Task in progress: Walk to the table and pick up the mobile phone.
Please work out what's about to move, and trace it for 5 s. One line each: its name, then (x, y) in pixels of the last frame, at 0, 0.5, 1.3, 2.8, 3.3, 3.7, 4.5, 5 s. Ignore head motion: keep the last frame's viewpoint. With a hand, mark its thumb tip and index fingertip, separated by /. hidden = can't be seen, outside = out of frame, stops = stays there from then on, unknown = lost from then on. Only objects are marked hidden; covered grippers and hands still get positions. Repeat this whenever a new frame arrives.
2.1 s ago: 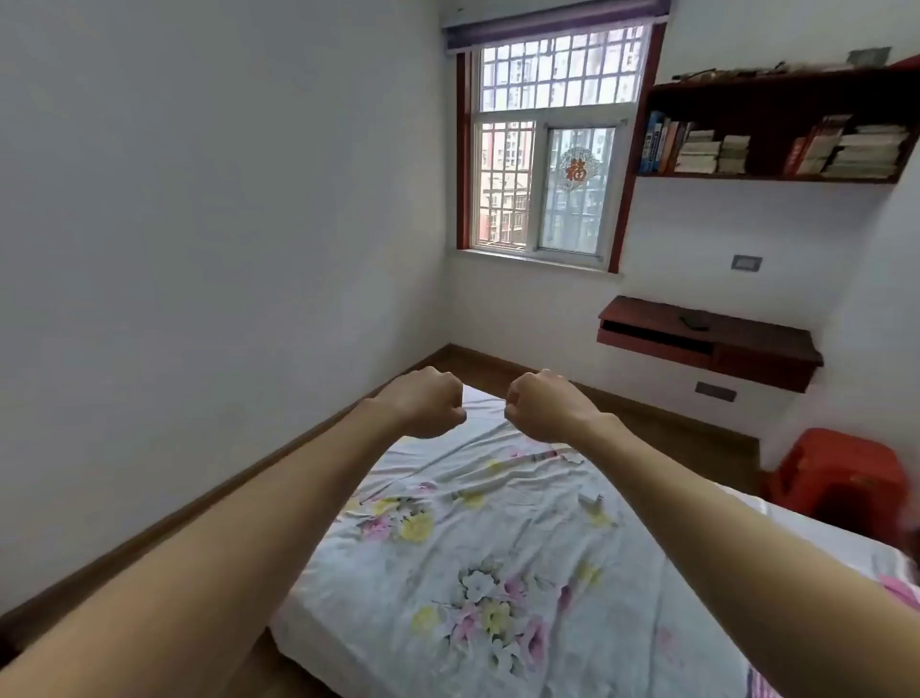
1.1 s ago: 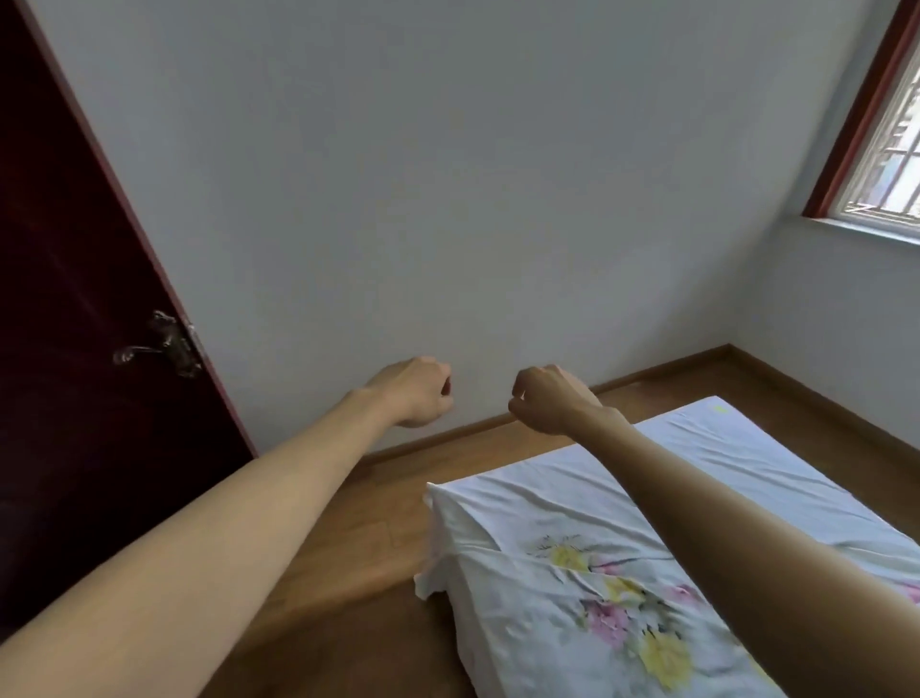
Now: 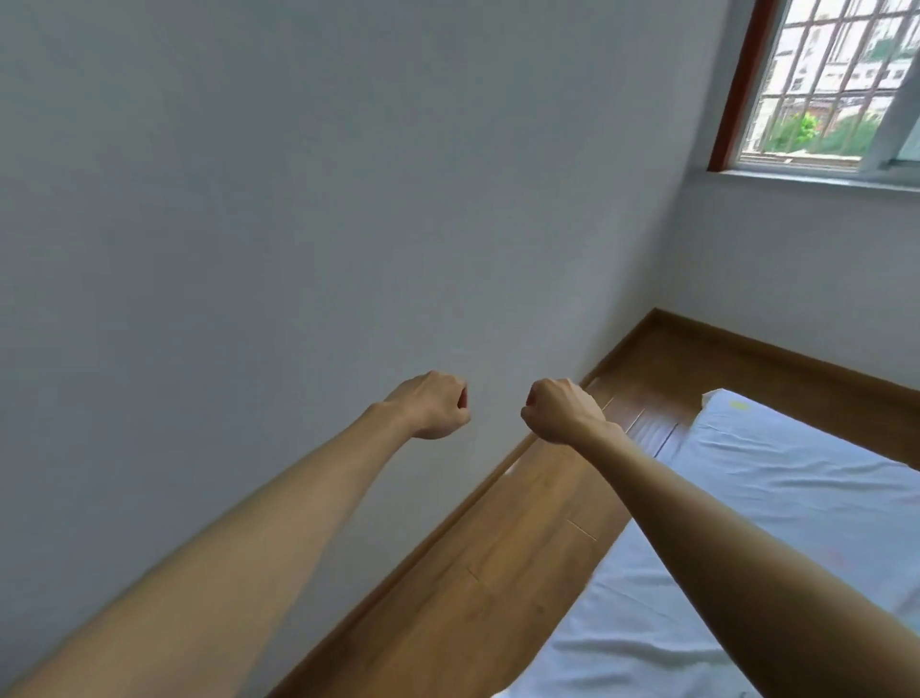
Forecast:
left hand: (461, 406)/(457, 408) (506, 304)/(501, 310) (646, 228)/(639, 229) (914, 175)/(904, 183) outside outside outside outside
right hand: (543, 407)/(548, 423) (561, 318)/(565, 324) (670, 247)/(672, 258) outside outside outside outside outside

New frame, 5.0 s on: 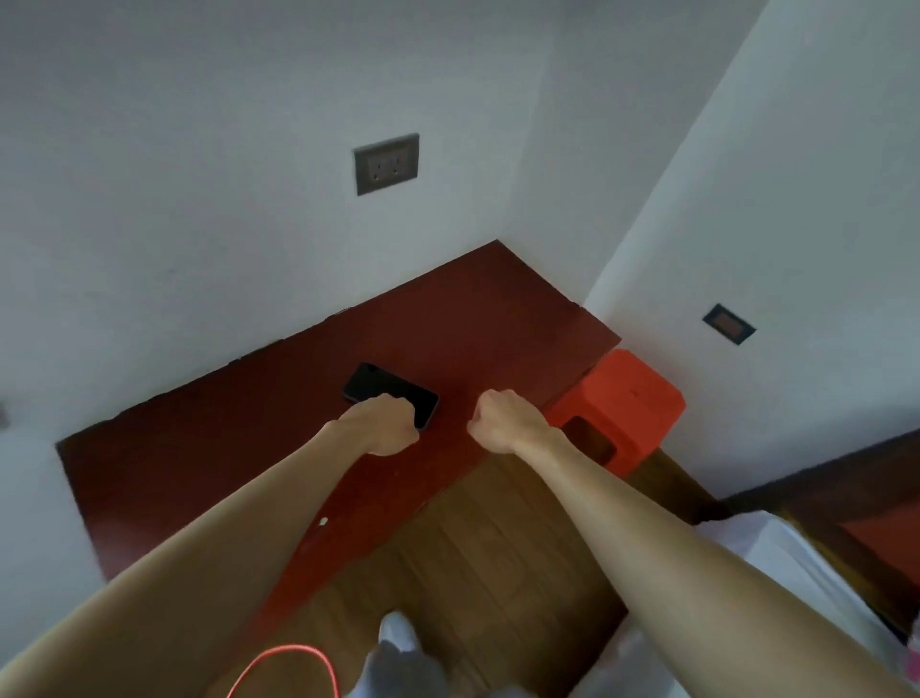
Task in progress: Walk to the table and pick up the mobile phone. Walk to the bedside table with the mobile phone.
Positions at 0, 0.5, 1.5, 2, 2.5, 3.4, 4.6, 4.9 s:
black smartphone with blue case: (392, 391) (378, 390) (301, 517) outside hidden hidden hidden hidden
left hand: (410, 429)/(394, 445) (344, 460)/(343, 477) (294, 552)/(284, 578) outside unknown
right hand: (473, 419)/(482, 438) (390, 416)/(397, 378) (301, 539)/(299, 527) outside unknown

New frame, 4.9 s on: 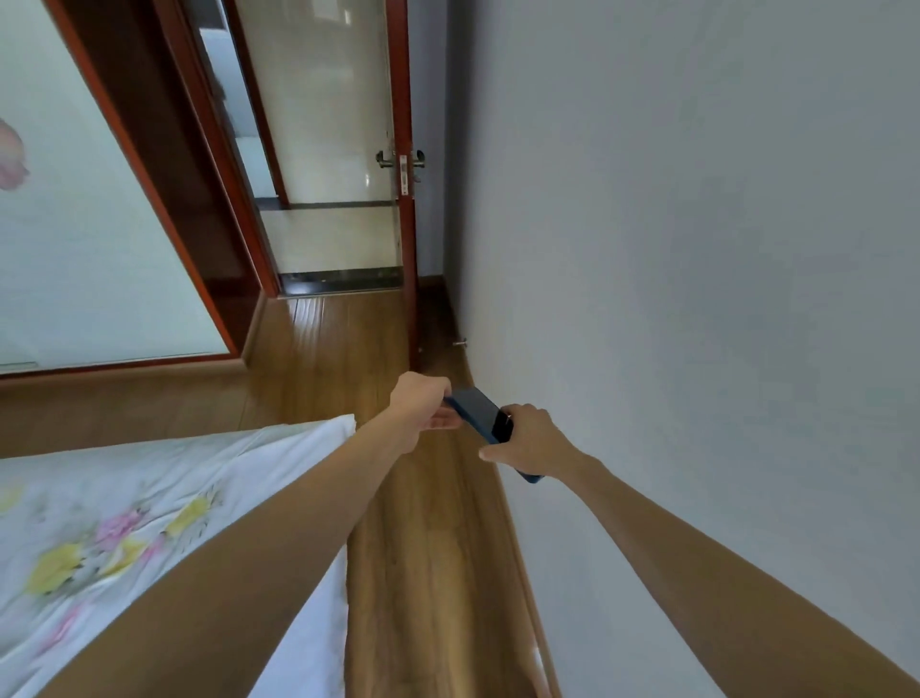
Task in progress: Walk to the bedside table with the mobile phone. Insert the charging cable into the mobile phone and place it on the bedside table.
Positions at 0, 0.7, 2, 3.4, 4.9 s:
black smartphone with blue case: (490, 425) (379, 280) (158, 203) outside outside
left hand: (448, 391)/(449, 391) (347, 269)/(347, 270) (130, 199)/(133, 207) outside outside
right hand: (478, 454)/(499, 438) (383, 296)/(384, 284) (175, 210)/(163, 205) outside outside

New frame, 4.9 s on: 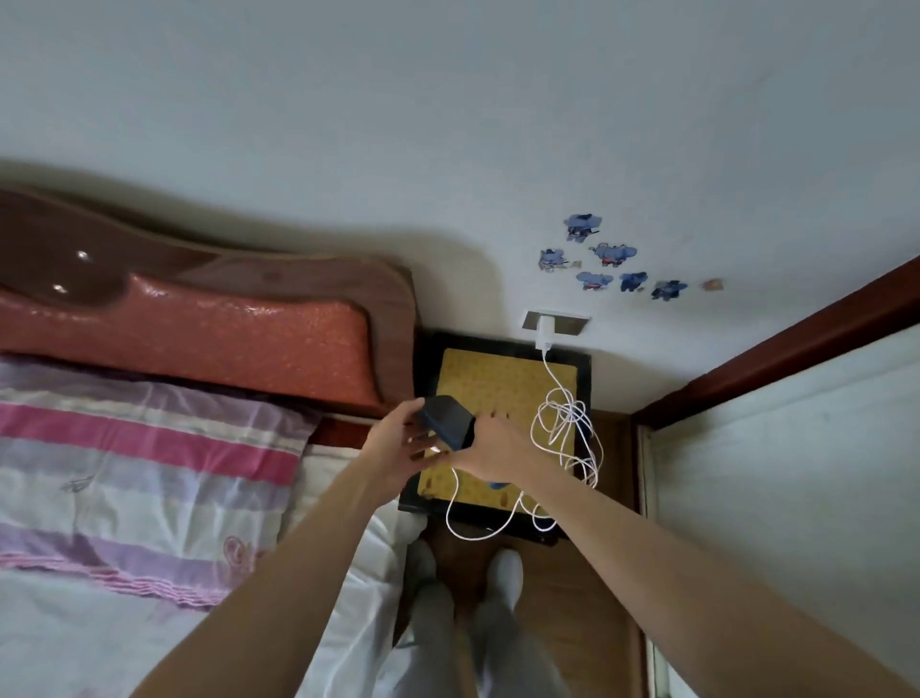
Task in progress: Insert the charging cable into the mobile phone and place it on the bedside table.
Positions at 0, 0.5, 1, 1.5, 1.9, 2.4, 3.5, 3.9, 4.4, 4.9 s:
black smartphone with blue case: (457, 429) (398, 454) (361, 448) (402, 414) (446, 385) (458, 393) (476, 414) (473, 447) (452, 428) (463, 427)
white charging cable: (562, 440) (562, 440) (567, 458) (557, 430) (581, 439) (582, 437) (574, 437) (560, 435) (554, 445) (554, 445)
left hand: (427, 405)/(439, 415) (401, 419)/(406, 427) (353, 419)/(367, 430) (385, 386)/(412, 393) (433, 360)/(460, 364) (450, 355)/(463, 357) (494, 376)/(505, 397) (490, 404)/(496, 429) (428, 414)/(432, 432) (430, 427)/(427, 422)
right hand: (443, 457)/(473, 458) (458, 434)/(461, 436) (445, 458)/(451, 460) (486, 402)/(463, 405) (508, 396)/(492, 418) (523, 428)/(511, 466) (507, 442)/(511, 439) (455, 470)/(473, 448) (437, 454)/(476, 431) (448, 456)/(493, 429)

